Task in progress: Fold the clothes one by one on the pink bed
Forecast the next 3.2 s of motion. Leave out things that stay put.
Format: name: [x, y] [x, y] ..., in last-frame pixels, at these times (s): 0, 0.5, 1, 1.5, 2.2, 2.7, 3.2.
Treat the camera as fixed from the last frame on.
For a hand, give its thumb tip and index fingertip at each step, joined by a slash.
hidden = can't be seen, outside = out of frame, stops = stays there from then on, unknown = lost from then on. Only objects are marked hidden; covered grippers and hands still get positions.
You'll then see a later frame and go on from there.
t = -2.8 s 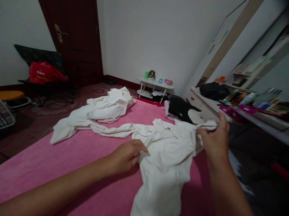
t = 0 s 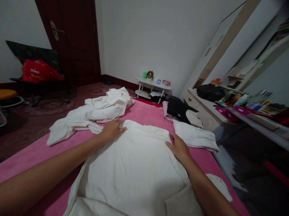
white long-sleeved shirt: [138, 171] [137, 175] [139, 176] [141, 172] [137, 155] [138, 143] [137, 143]
left hand: [126, 128]/[125, 121] [121, 141]/[126, 142] [114, 150]/[127, 148] [100, 129]/[110, 127] [123, 100]/[125, 99] [116, 134]/[122, 132] [89, 148]/[106, 146]
right hand: [168, 141]/[170, 133] [181, 148]/[177, 146] [174, 155]/[177, 140] [192, 151]/[188, 151] [182, 120]/[179, 117] [170, 156]/[161, 147] [169, 154]/[166, 145]

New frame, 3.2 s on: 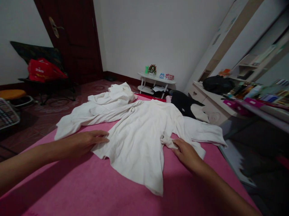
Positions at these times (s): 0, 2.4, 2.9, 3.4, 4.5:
white long-sleeved shirt: [140, 138] [148, 160] [149, 153] [149, 154] [145, 144]
left hand: [94, 143]/[110, 141] [134, 167]/[137, 158] [153, 142]/[154, 131] [154, 141]/[155, 131] [141, 105]/[142, 106]
right hand: [174, 149]/[169, 140] [178, 161]/[173, 157] [172, 122]/[173, 119] [170, 119]/[166, 115] [157, 121]/[161, 117]

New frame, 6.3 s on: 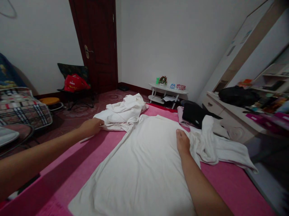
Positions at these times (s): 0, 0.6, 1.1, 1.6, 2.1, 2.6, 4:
white long-sleeved shirt: [145, 162] [152, 167] [150, 167] [147, 165] [167, 164] [166, 160] [162, 167]
left hand: [102, 126]/[103, 127] [147, 151]/[159, 141] [106, 166]/[106, 158] [105, 183]/[107, 177] [150, 204]/[155, 190] [158, 150]/[161, 146] [158, 148]/[158, 137]
right hand: [178, 131]/[177, 130] [207, 136]/[194, 129] [181, 143]/[178, 141] [154, 135]/[156, 133] [180, 123]/[181, 123] [175, 134]/[171, 129] [163, 133]/[162, 126]

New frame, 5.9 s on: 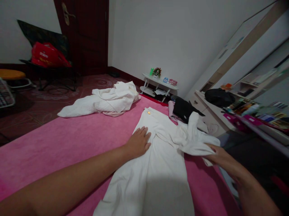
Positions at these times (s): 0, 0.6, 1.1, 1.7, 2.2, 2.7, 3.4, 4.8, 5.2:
white long-sleeved shirt: hidden [156, 157] [155, 156] [155, 155] [155, 156] [155, 156] [154, 156] [153, 152] [153, 151]

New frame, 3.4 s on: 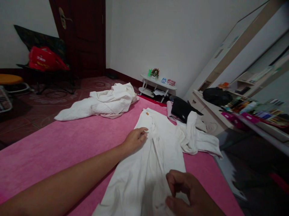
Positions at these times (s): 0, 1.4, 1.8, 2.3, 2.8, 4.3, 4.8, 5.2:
white long-sleeved shirt: [153, 157] [151, 154] [151, 153] [151, 153] [154, 157] [155, 157] [154, 151] [149, 149]
left hand: [146, 135]/[149, 130] [153, 123]/[152, 123] [149, 120]/[148, 121] [148, 117]/[147, 117] [148, 119]/[147, 118] [153, 136]/[154, 133] [150, 139]/[148, 125] [143, 136]/[142, 122]
right hand: [167, 195]/[176, 194] [157, 145]/[156, 140] [157, 135]/[156, 135] [166, 129]/[164, 130] outside/[118, 215] [178, 140]/[175, 136] unknown

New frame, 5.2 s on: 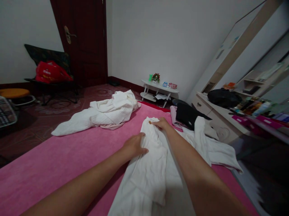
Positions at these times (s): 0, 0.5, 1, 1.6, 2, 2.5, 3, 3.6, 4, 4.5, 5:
white long-sleeved shirt: [154, 163] [152, 159] [156, 166] [158, 169] [160, 167] [159, 165] [158, 164] [157, 171] [155, 169] [156, 168] [145, 167]
left hand: [147, 150]/[144, 133] [142, 136]/[141, 129] [137, 148]/[139, 141] outside/[114, 213] outside [157, 162]/[159, 148] [157, 161]/[159, 148] [151, 152]/[159, 142] [150, 139]/[145, 127] [163, 107]/[157, 110] [131, 94]/[129, 95]
right hand: [152, 122]/[156, 120] [146, 121]/[150, 112] [135, 207]/[130, 185] outside outside [204, 139]/[214, 135] [213, 133]/[214, 132] [182, 190]/[177, 169] [190, 208]/[187, 181] [190, 215]/[177, 184] outside/[152, 191]

